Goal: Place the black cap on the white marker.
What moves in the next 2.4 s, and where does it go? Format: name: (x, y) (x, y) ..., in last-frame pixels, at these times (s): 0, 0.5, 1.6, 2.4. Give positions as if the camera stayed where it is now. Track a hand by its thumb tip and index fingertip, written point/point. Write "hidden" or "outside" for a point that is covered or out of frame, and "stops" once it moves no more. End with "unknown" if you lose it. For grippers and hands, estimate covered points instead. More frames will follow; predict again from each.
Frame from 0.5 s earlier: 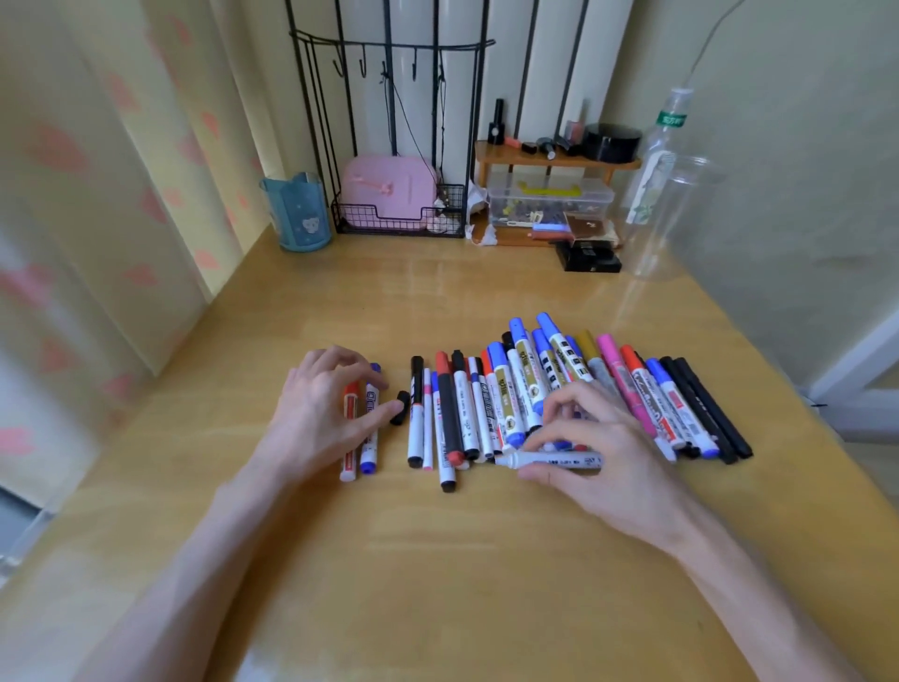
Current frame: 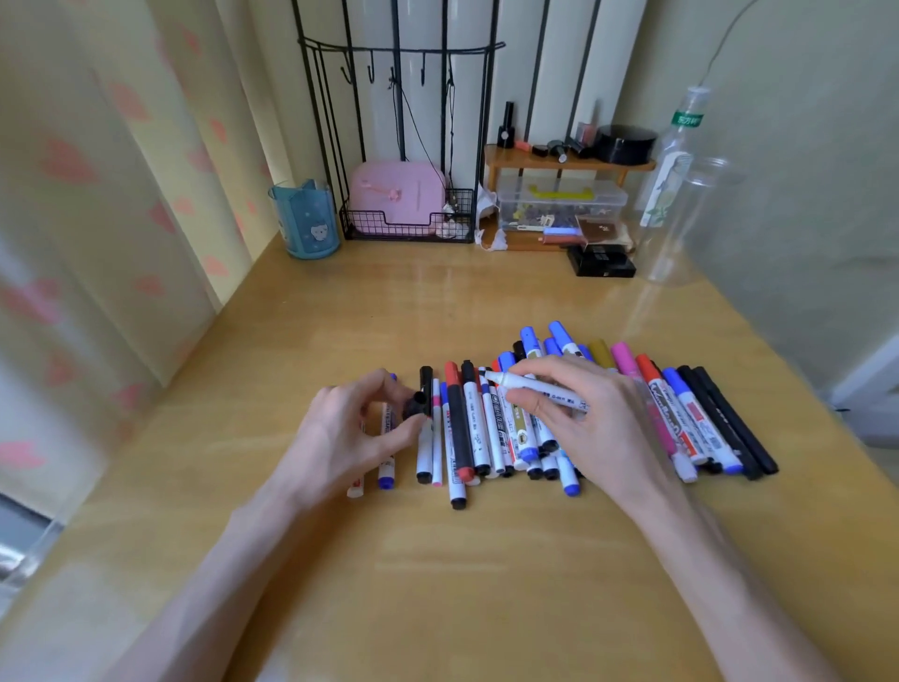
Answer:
white marker: (537, 389) (500, 399) (500, 404) (489, 393)
black marker cap: (414, 406) (433, 406) (452, 402) (440, 389)
left hand: (427, 421)/(403, 414) (438, 416)/(432, 400) (452, 404)/(461, 394) (442, 389)/(449, 381)
right hand: (512, 395)/(512, 378) (511, 402)/(498, 379) (508, 403)/(504, 396) (488, 398)/(490, 384)

